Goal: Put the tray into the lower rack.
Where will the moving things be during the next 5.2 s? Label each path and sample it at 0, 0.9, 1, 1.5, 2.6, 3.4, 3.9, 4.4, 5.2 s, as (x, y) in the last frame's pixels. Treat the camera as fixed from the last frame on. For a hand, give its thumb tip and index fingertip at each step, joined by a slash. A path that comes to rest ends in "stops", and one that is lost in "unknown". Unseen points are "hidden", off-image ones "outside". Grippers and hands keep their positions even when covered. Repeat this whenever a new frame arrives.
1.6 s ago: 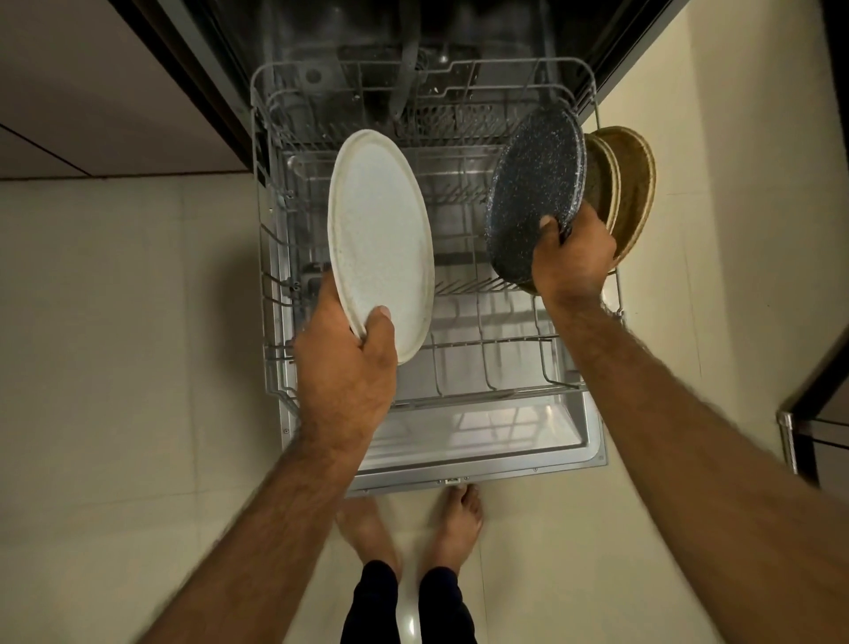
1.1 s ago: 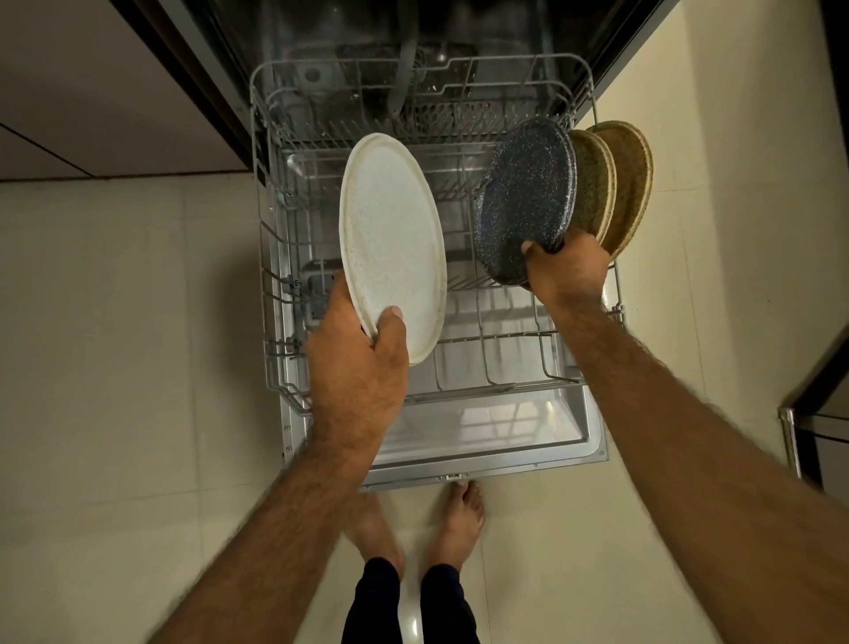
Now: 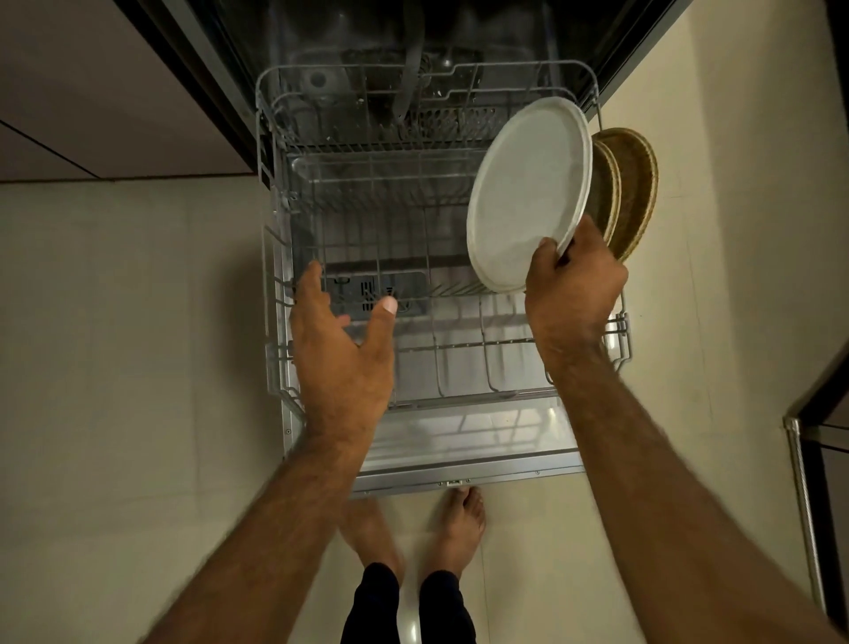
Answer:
white plate: (529, 194) (501, 210) (504, 210) stops
left hand: (387, 293)/(313, 260) (406, 308)/(342, 273) (407, 310)/(345, 276) (413, 310)/(341, 254) unknown
right hand: (551, 233)/(568, 210) (508, 254)/(525, 242) (502, 260)/(521, 253) (515, 273)/(534, 264) unknown

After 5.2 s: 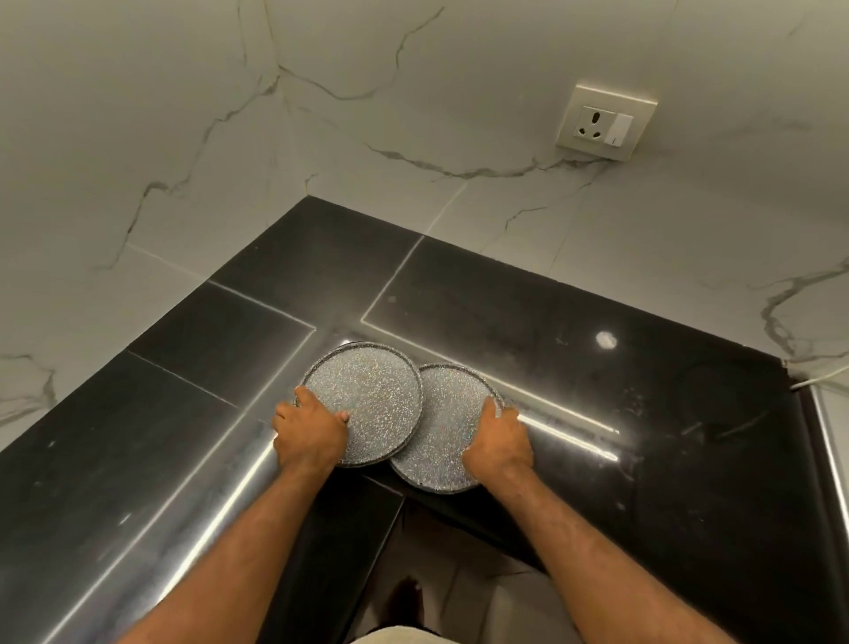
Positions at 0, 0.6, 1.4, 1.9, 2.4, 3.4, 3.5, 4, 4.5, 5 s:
grey speckled plate: (362, 402) (364, 401) (359, 398) (371, 425) outside outside outside outside outside outside
grey speckled plate: (447, 428) (447, 420) (441, 424) (476, 447) outside outside outside outside outside outside
left hand: (347, 412)/(298, 395) (304, 421)/(300, 417) (336, 437)/(305, 425) (369, 488)/(358, 476) outside outside outside outside outside outside
right hand: (477, 456)/(491, 398) (493, 435)/(499, 406) (489, 441)/(489, 424) (522, 482)/(529, 465) outside outside outside outside outside outside

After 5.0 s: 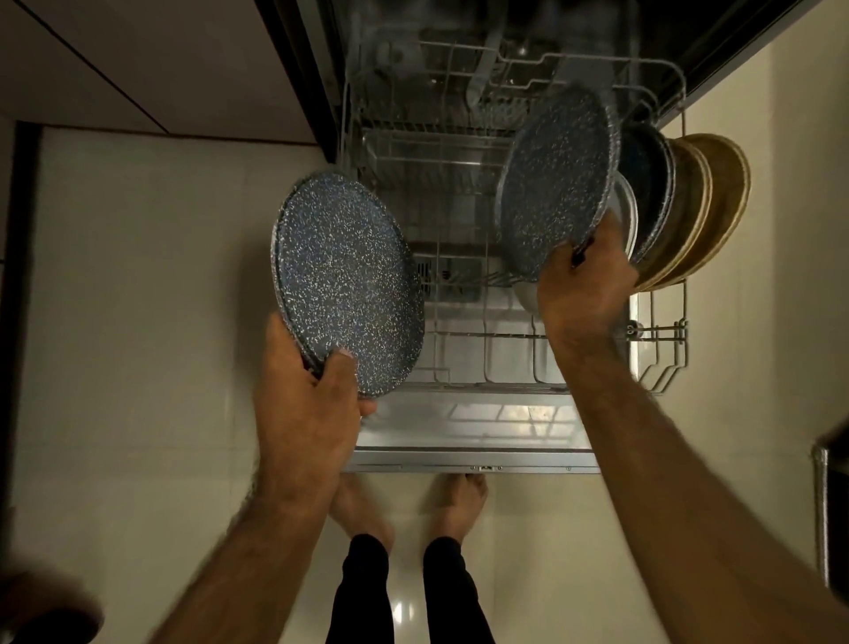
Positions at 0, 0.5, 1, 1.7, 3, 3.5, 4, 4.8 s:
white plate: (621, 219) (621, 219) (621, 219) (621, 219) (609, 167) (610, 50) outside outside
dark blue speckled plate: (643, 190) (643, 190) (643, 190) (643, 190) (646, 114) (651, 20) outside outside
grey speckled plate: (348, 283) (371, 258) (395, 189) (410, 210) (431, 133) (432, 15) outside outside
grey speckled plate: (557, 183) (534, 215) (536, 217) (540, 230) (548, 167) (555, 53) outside outside
lower wire dishwasher rack: (504, 223) (504, 223) (504, 223) (504, 223) (522, 162) (528, 78) (524, 24) (524, 11)
left hand: (339, 354)/(317, 300) (366, 321)/(350, 272) (391, 251)/(366, 221) (422, 274)/(382, 244) (494, 306)/(491, 308) (498, 186)/(495, 192) (504, 81)/(492, 91) (508, 69)/(500, 21)
right hand: (565, 234)/(596, 199) (533, 256)/(574, 224) (532, 267)/(584, 229) (530, 317)/(563, 278) (527, 306)/(527, 301) (531, 191)/(529, 189) (538, 84)/(531, 82) (534, 87)/(551, 18)

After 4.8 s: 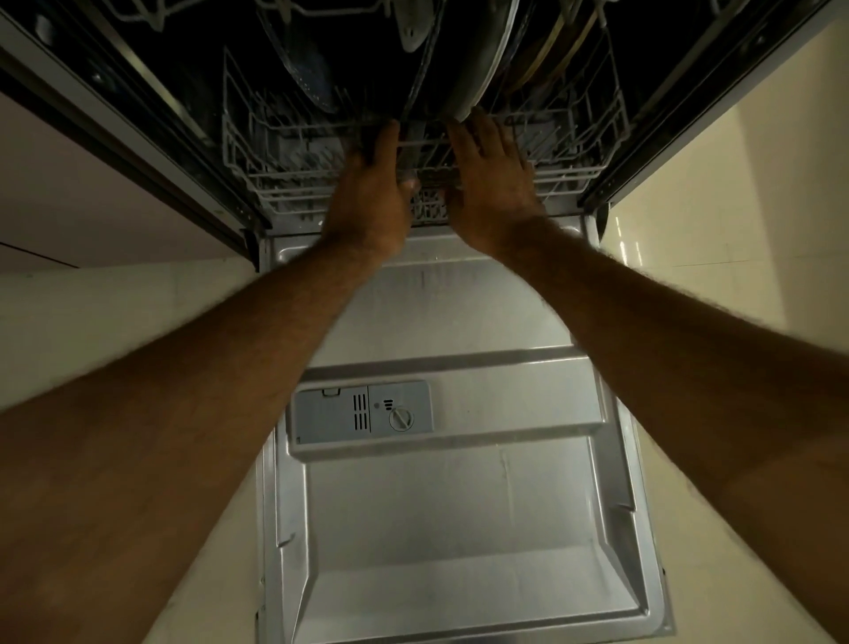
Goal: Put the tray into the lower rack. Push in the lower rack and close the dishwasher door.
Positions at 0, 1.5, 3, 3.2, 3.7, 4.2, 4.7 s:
silver dishwasher door: (448, 432) (444, 383) (539, 443) (559, 371) outside outside hidden
left hand: (411, 180)/(394, 129) outside unknown
right hand: (449, 194)/(454, 118) outside unknown

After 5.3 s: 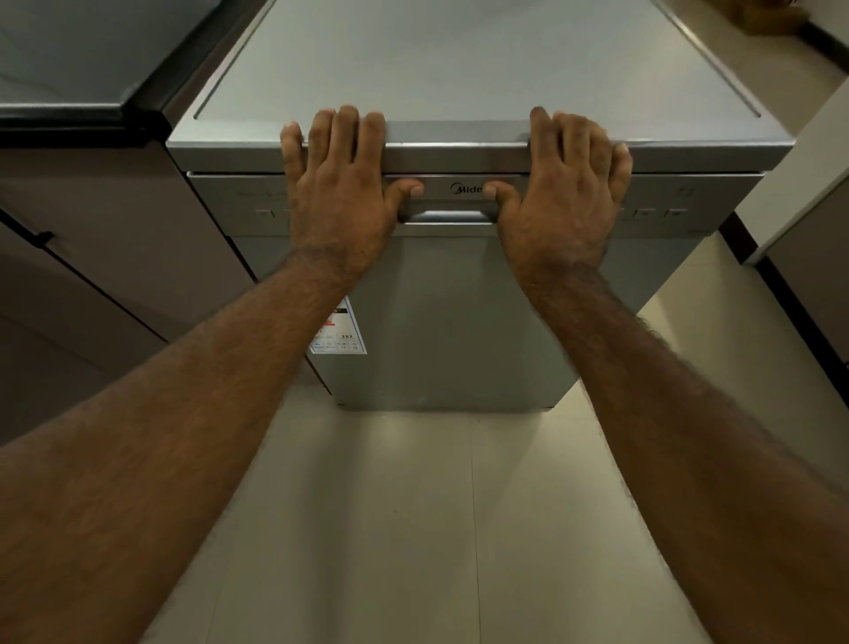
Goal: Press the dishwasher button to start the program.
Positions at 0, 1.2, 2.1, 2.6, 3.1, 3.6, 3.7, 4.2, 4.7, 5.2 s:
silver dishwasher door: (454, 295) (460, 315) stops

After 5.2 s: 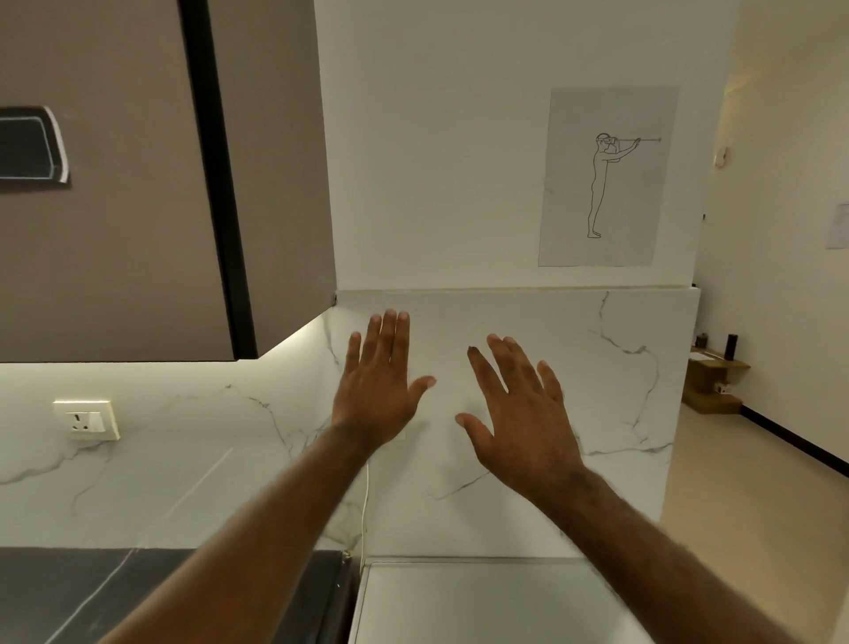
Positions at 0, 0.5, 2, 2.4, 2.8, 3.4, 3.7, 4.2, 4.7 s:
left hand: (432, 368)/(397, 310) (460, 290)/(403, 214) outside outside outside outside outside outside outside
right hand: (461, 407)/(481, 342) (515, 317)/(552, 235) outside outside outside outside outside outside outside

